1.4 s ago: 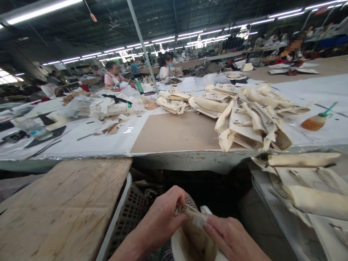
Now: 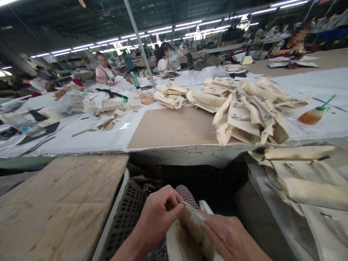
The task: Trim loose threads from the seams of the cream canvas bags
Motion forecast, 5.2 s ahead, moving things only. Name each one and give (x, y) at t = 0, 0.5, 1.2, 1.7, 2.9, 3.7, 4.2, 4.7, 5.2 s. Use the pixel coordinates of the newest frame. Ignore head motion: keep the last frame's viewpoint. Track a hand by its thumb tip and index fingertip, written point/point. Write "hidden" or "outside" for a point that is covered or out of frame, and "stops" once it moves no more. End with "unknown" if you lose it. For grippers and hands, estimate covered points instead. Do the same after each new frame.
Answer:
cream canvas bag: (190, 235) (189, 235) (187, 235) (182, 237) (182, 229) (184, 226) (184, 228) (185, 225) (187, 223)
left hand: (179, 204)/(176, 214) (180, 203)/(177, 214) (177, 205)/(175, 200) (175, 217)/(177, 215) (172, 211)/(173, 211) (173, 204)/(177, 210) (173, 211)/(176, 213) (175, 205)/(183, 203) (176, 206)/(186, 202)
right hand: (202, 227)/(197, 235) (187, 208)/(197, 224) (182, 209)/(175, 213) (180, 214)/(178, 224) (193, 209)/(186, 200) (194, 208)/(187, 199) (194, 210)/(186, 199) (195, 208)/(188, 198) (195, 206)/(188, 197)

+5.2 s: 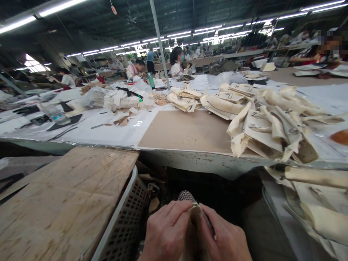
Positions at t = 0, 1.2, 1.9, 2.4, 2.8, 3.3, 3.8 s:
left hand: (185, 215)/(196, 212) (183, 217)/(189, 227) (182, 216)/(185, 205) (183, 213)/(188, 221) (184, 221)/(190, 228) (186, 214)/(188, 226) (188, 209)/(187, 219)

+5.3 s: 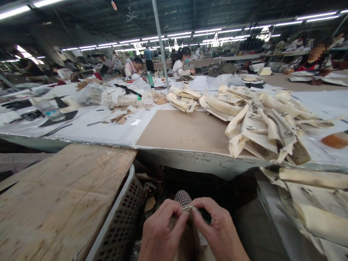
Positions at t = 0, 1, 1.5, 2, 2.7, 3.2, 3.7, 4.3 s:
cream canvas bag: (191, 238) (188, 234) (185, 231) (191, 226) (195, 223) (193, 225) stops
left hand: (183, 212)/(183, 223) (184, 217)/(186, 215) (178, 206)/(183, 205) (182, 202)/(188, 201) (194, 195)/(194, 201) (191, 197)/(190, 204) (186, 206)/(191, 204) (187, 199)/(190, 207)
right hand: (194, 210)/(190, 212) (192, 205)/(184, 201) (191, 194)/(185, 195) (195, 196)/(190, 194) (197, 194)/(191, 194) (196, 195)/(190, 197) (197, 197)/(191, 197) (195, 198)/(189, 198)

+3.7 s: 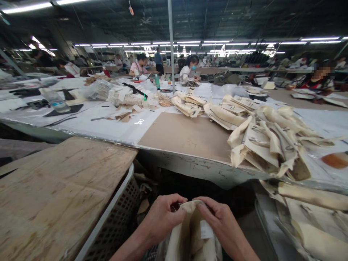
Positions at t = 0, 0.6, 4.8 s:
cream canvas bag: (191, 234) (193, 233) (199, 242)
left hand: (186, 212)/(191, 210) (187, 204)/(189, 213) (178, 249)/(177, 255)
right hand: (197, 203)/(191, 203) (195, 203)/(188, 204) (212, 240)/(207, 205)

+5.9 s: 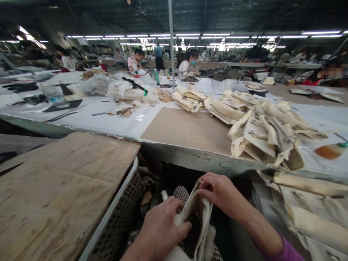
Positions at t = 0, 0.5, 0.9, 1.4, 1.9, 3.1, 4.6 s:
cream canvas bag: (193, 226) (189, 232) (194, 228) (196, 229) (191, 224) (195, 217) (192, 213)
left hand: (184, 224)/(185, 217) (176, 219)/(182, 218) (178, 211)/(182, 219) (187, 201)/(190, 204) (188, 190)/(188, 195) (190, 196)/(193, 198) (190, 192)/(193, 191)
right hand: (202, 190)/(204, 195) (198, 191)/(199, 200) (201, 193)/(201, 201) (198, 196)/(199, 204) (208, 190)/(207, 197) (209, 203)/(207, 210) (199, 190)/(197, 195)

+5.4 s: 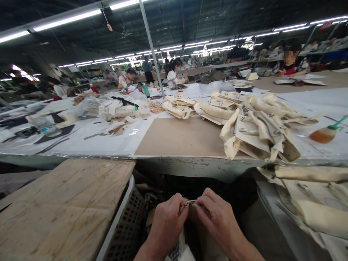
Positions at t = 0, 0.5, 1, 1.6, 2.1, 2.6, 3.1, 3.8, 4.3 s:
cream canvas bag: (193, 234) (193, 232) (195, 234) (195, 239) (196, 236) (194, 239) (196, 240) outside (193, 253)
left hand: (185, 204)/(187, 210) (187, 204)/(188, 213) (187, 206)/(186, 217) (191, 210)/(190, 213) (188, 206)/(189, 213) (184, 207)/(188, 207) (178, 208)/(180, 213) (182, 208)/(179, 219) (173, 222)/(174, 223)
right hand: (199, 203)/(198, 212) (198, 204)/(198, 212) (200, 202)/(199, 210) (199, 205)/(191, 203) (196, 204)/(190, 209) (192, 201)/(188, 207) (191, 203)/(186, 209) (213, 251)/(208, 212) (216, 248)/(211, 247)

